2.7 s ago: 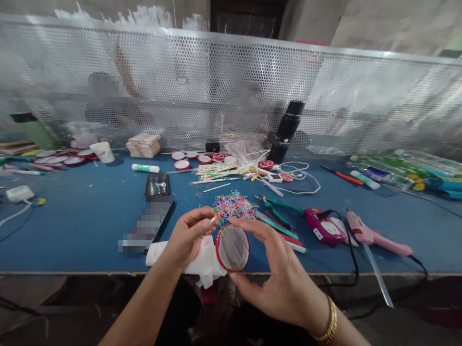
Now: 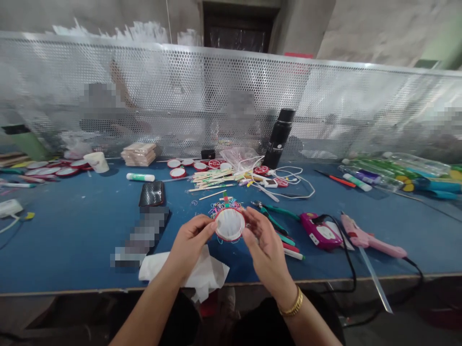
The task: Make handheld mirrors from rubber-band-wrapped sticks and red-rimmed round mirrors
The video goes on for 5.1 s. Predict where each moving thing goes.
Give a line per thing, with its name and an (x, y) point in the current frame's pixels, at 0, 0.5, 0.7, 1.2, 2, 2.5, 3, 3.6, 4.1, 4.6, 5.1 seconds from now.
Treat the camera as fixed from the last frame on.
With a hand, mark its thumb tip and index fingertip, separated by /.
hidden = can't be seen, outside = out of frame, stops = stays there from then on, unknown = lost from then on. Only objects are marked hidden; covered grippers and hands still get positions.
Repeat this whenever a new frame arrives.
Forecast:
red-rimmed round mirror with stick: (230, 224) (229, 225) (226, 231) (221, 242) (217, 248) (222, 241) (228, 233) (229, 231) (236, 220) stops
left hand: (220, 222)/(218, 234) (219, 220)/(217, 234) (209, 216)/(215, 220) (206, 212)/(211, 215) (212, 217)/(206, 229) (203, 211)/(211, 210) (198, 216)/(196, 205) (196, 213)/(194, 234) (200, 214)/(195, 210) (193, 209)/(197, 205) (201, 213)/(208, 208)
right hand: (245, 229)/(246, 210) (243, 225)/(240, 234) (242, 228)/(238, 237) (236, 238)/(234, 246) (230, 245)/(232, 253) (237, 238)/(236, 247) (244, 232)/(241, 240) (246, 230)/(243, 238) (253, 224)/(247, 233) stops

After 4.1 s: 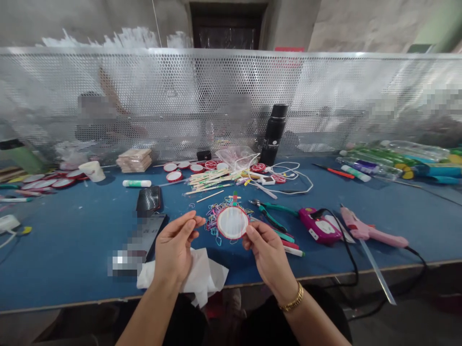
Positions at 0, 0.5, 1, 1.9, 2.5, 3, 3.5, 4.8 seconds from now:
red-rimmed round mirror with stick: (232, 222) (234, 223) (231, 223) (217, 233) (212, 228) (210, 226) (211, 220) (211, 220)
left hand: (195, 219)/(190, 214) (188, 214)/(191, 210) (195, 217)/(203, 211) (209, 225)/(200, 245) (203, 222)/(200, 238) (202, 221)/(198, 237) (202, 217)/(194, 238) (201, 217)/(192, 237)
right hand: (249, 225)/(245, 233) (249, 225)/(247, 235) (247, 226)/(244, 235) (226, 210)/(217, 204) (272, 212)/(272, 224) unknown

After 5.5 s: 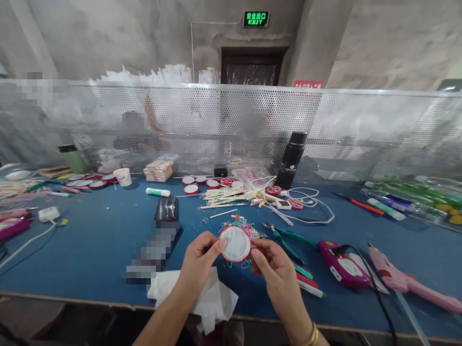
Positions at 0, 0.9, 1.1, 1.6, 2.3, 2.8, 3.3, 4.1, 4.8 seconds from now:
red-rimmed round mirror with stick: (235, 243) (240, 250) (241, 246) (241, 245) (218, 200) (194, 185) (190, 190) (192, 187) (192, 187)
left hand: (224, 239)/(215, 257) (226, 239)/(221, 259) (219, 236)/(219, 240) (213, 233)/(207, 261) (221, 254)/(215, 277) (222, 256)/(214, 275) (221, 260)/(220, 279) (227, 254)/(230, 265) (246, 269)/(244, 260)
right hand: (252, 249)/(249, 248) (238, 265)/(254, 239) (240, 262)/(256, 236) (240, 261)/(257, 236) (220, 209)/(230, 192) (192, 189)/(200, 181) (188, 194)/(196, 186) (240, 203)/(251, 216) (269, 239)/(274, 269)

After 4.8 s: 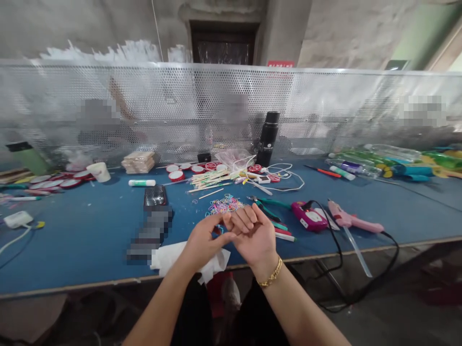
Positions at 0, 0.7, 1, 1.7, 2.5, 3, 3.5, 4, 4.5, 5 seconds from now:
pile of colorful rubber bands: (225, 207) (225, 207) (225, 207) (231, 215) (220, 207) (219, 212) (214, 219) (216, 215) stops
left hand: (233, 229)/(231, 224) (222, 211)/(210, 229) (227, 190)/(222, 201) (247, 221)/(254, 210) (251, 213)/(250, 216) (238, 224)/(246, 213) (230, 206)/(233, 200) (200, 223)/(200, 202) (232, 215)/(232, 220) (212, 217)/(210, 240)
right hand: (249, 202)/(254, 224) (261, 223)/(259, 224) (261, 228)/(258, 232) (271, 232)/(264, 230) (266, 235)/(259, 222) (265, 236)/(257, 223) (265, 237)/(256, 225) (244, 233)/(236, 231) (240, 228)/(235, 218) (206, 240)/(210, 218)

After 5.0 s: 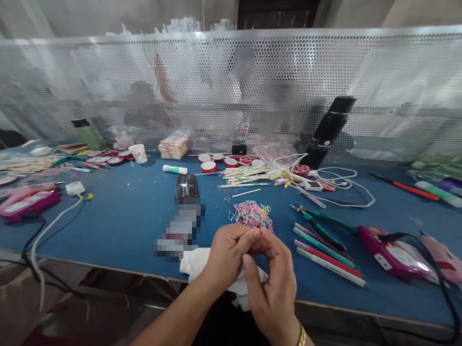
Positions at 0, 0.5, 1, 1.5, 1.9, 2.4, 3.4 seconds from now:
left hand: (260, 229)/(252, 254) (264, 233)/(266, 232) (247, 236)/(250, 225) (203, 195)/(207, 198) (192, 198)/(195, 202) (227, 183)/(230, 187) (286, 216)/(292, 215)
right hand: (250, 256)/(259, 230) (261, 251)/(266, 227) (269, 249)/(276, 229) (276, 253)/(273, 243) (290, 253)/(283, 248) (307, 255)/(301, 250) (382, 287)/(369, 282)

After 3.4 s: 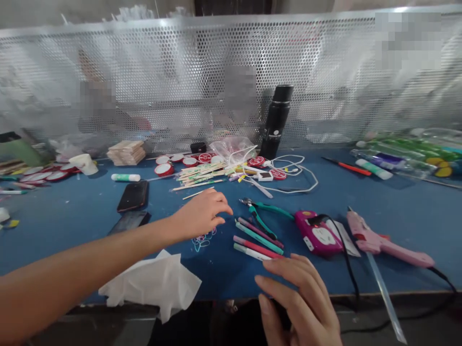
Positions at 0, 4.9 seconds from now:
left hand: (223, 219)/(230, 216) (179, 167)/(183, 165)

